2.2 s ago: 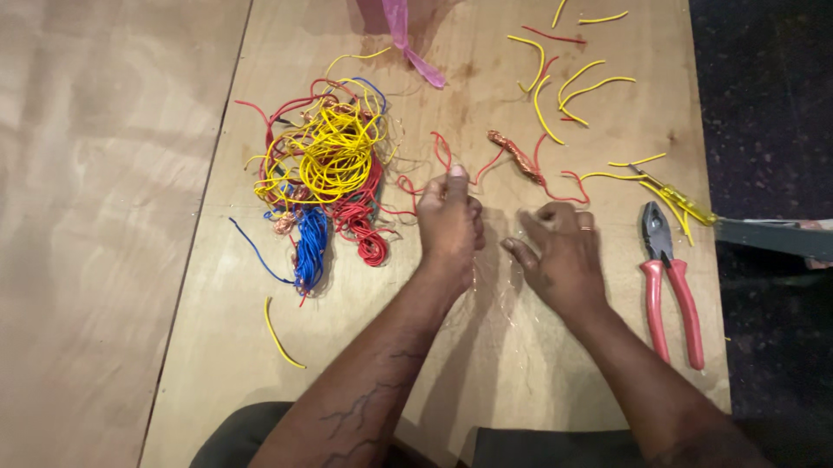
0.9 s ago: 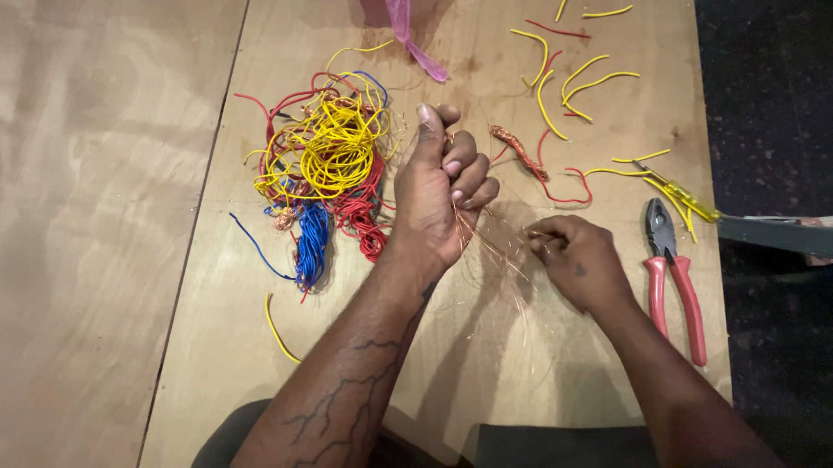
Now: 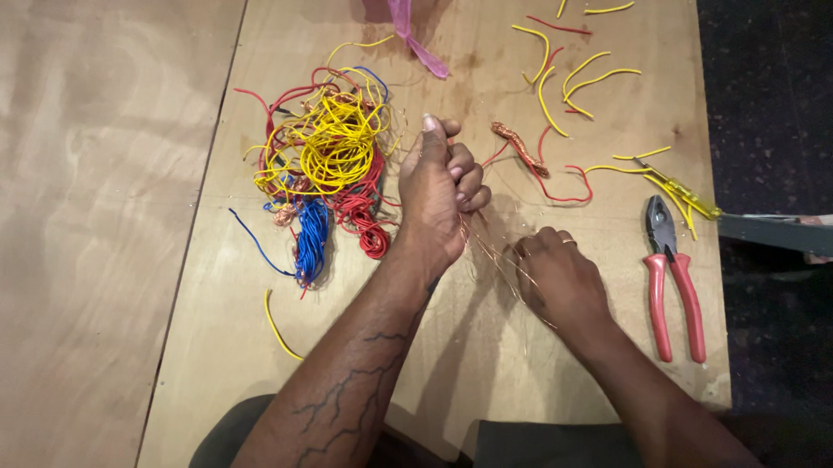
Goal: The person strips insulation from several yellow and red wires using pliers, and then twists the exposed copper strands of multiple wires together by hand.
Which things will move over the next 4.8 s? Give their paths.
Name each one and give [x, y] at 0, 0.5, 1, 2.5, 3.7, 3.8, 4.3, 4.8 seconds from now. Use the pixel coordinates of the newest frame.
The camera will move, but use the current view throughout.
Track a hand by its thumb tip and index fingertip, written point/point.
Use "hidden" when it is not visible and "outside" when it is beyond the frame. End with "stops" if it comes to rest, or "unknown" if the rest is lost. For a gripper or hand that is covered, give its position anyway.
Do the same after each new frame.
bunch of thin bare copper strands: [465, 224] [470, 228] [467, 226] [496, 243] [497, 243] [498, 243] [465, 235] [472, 245]
left hand: [428, 119]/[457, 132] [438, 128]/[465, 141] [436, 121]/[463, 136] [516, 156]/[515, 170] [523, 176]/[521, 198] [525, 178]/[526, 197] [450, 149]/[462, 159] [455, 156]/[468, 164]
right hand: [520, 264]/[522, 250] [513, 266]/[532, 257] [516, 273]/[525, 269] [549, 216]/[545, 226] [530, 218]/[524, 219] [529, 216]/[523, 220] [542, 256]/[544, 248] [526, 275]/[540, 265]

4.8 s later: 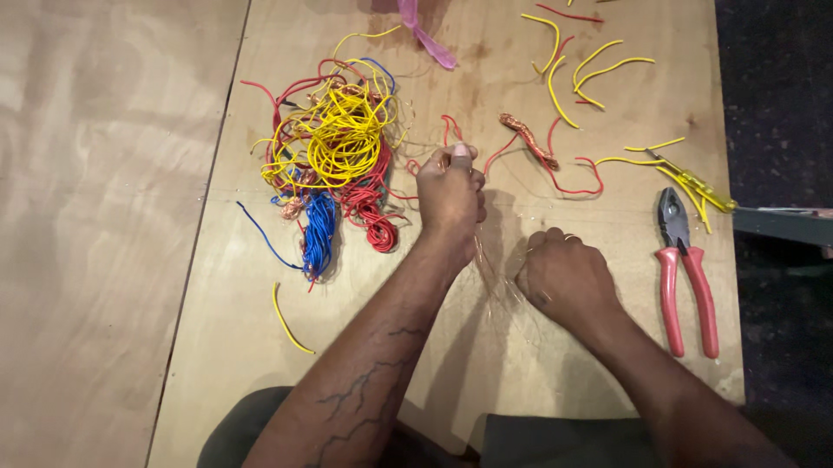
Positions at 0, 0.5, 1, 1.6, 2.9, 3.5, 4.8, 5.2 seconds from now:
bunch of thin bare copper strands: [476, 238] [497, 241] [510, 221] [550, 212] [546, 205] [564, 186] [487, 225] [529, 235]
left hand: [459, 147]/[472, 155] [522, 158]/[515, 180] [554, 185]/[548, 200] [568, 216]/[570, 213] [540, 223]/[540, 211] [555, 194]/[569, 168] [508, 157]/[517, 169] [535, 174]/[560, 181]
right hand: [530, 268]/[544, 258] [555, 228]/[561, 230] [544, 223]/[549, 224] [546, 203]/[553, 168] [543, 224]/[538, 174] [592, 187]/[589, 163] [567, 232]/[573, 222] [554, 203]/[553, 200]

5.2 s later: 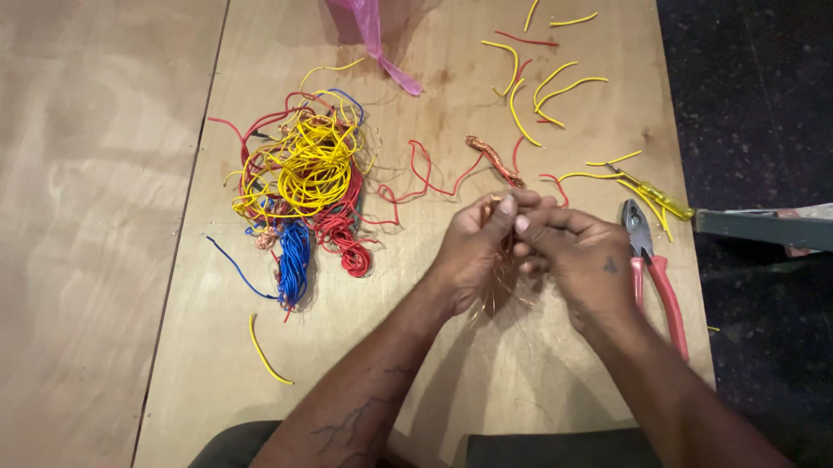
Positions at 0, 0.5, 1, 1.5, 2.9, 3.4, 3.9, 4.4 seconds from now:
bunch of thin bare copper strands: [504, 254] [508, 254] [504, 244] [496, 251] [505, 235] [492, 218] [535, 249] [549, 226]
left hand: [504, 196]/[529, 201] [510, 197]/[535, 208] [529, 212]/[547, 208] [485, 194]/[510, 202] [500, 214]/[502, 206] [521, 201]/[549, 219] [543, 261]/[551, 271] [532, 239]/[516, 253]
right hand: [524, 222]/[524, 219] [526, 228]/[522, 221] [530, 225]/[532, 220] [513, 246]/[506, 222] [509, 255]/[510, 224] [520, 243]/[514, 232] [528, 241]/[516, 206] [567, 216]/[558, 213]

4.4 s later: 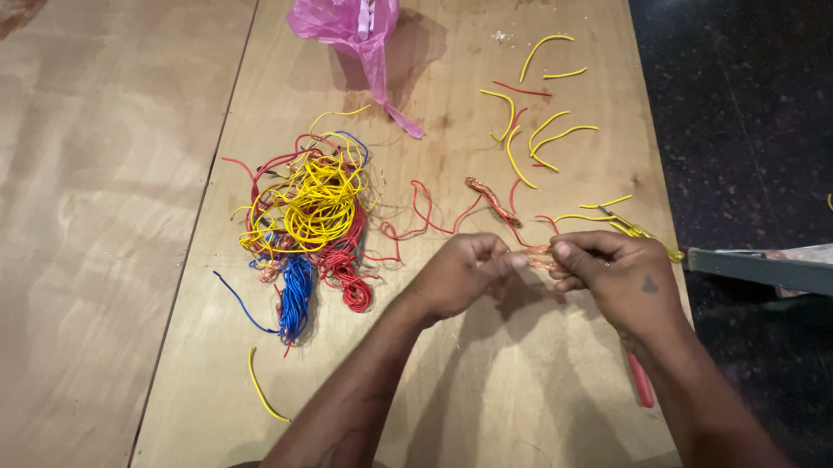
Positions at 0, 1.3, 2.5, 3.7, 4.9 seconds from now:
bunch of thin bare copper strands: [540, 260] [490, 249] [477, 262] [462, 222] [505, 242]
left hand: [525, 272]/[510, 286] [497, 246]/[513, 262] [447, 228]/[482, 239] [472, 219]/[481, 229] [510, 250]/[520, 262]
right hand: [557, 251]/[549, 248] [525, 283]/[521, 260] [490, 284]/[485, 268] [485, 290]/[483, 262] [520, 274]/[512, 276]

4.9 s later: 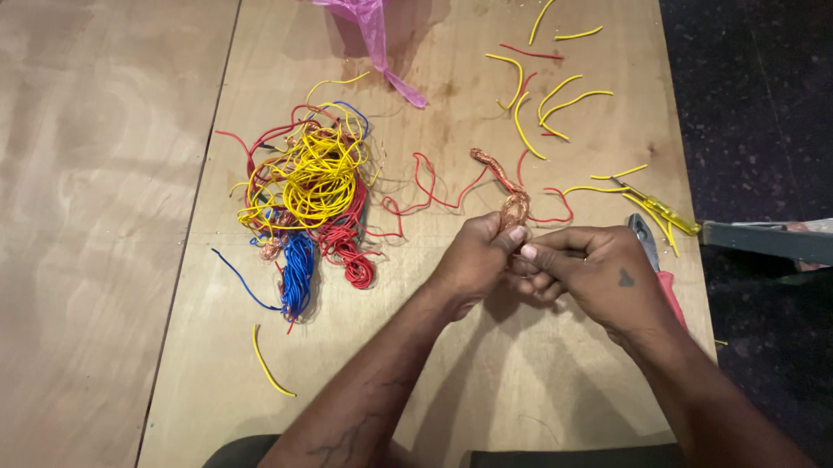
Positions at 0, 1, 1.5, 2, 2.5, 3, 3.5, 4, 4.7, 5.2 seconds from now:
bunch of thin bare copper strands: [514, 218] [515, 264] [530, 244] [530, 246] [525, 257] [533, 246] [545, 250] [531, 244] [523, 256] [541, 264]
left hand: [519, 227]/[529, 240] [525, 269]/[533, 280] [542, 257]/[552, 281] [528, 244]/[544, 270] [526, 261]/[527, 277] [523, 249]/[536, 244] [528, 243]/[534, 232] [527, 249]/[533, 245] [509, 249]/[514, 243] [509, 242]/[534, 238]
right hand: [529, 252]/[521, 254] [530, 267]/[521, 253] [569, 259]/[538, 246] [562, 263]/[548, 202] [537, 287]/[514, 247] [550, 248]/[533, 233] [549, 233]/[538, 243] [545, 248]/[534, 228] [521, 272]/[521, 233] [550, 251]/[527, 264]

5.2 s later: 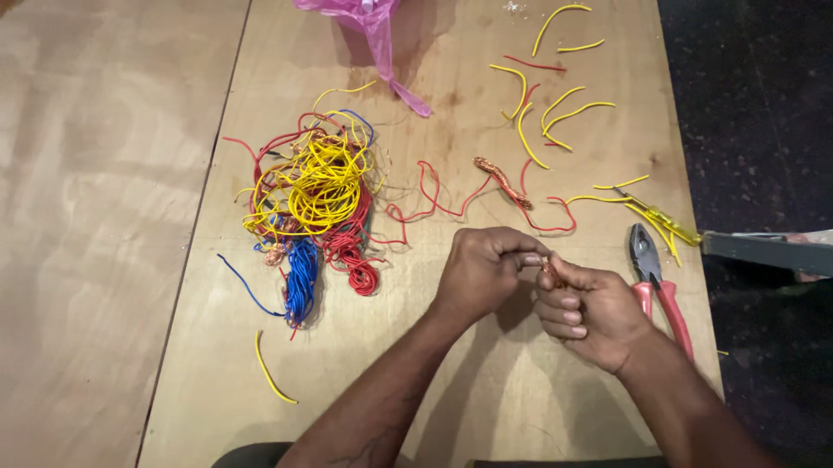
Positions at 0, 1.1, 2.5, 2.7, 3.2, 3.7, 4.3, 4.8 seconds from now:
bunch of thin bare copper strands: [547, 272] [538, 252] [545, 279] [550, 275] [531, 231] [522, 260] stops
left hand: [515, 250]/[540, 246] [506, 233]/[516, 241] [523, 269]/[540, 259] [523, 257]/[532, 238] [471, 258]/[472, 257] [498, 250]/[498, 251] [514, 250]/[518, 259] [511, 250]/[522, 258]
right hand: [556, 259]/[533, 271] [529, 283]/[547, 221] [545, 263]/[545, 288] [546, 267]/[546, 291] [545, 256]/[542, 235] [548, 258]/[539, 251] [542, 255]/[525, 250] [546, 257]/[528, 254]

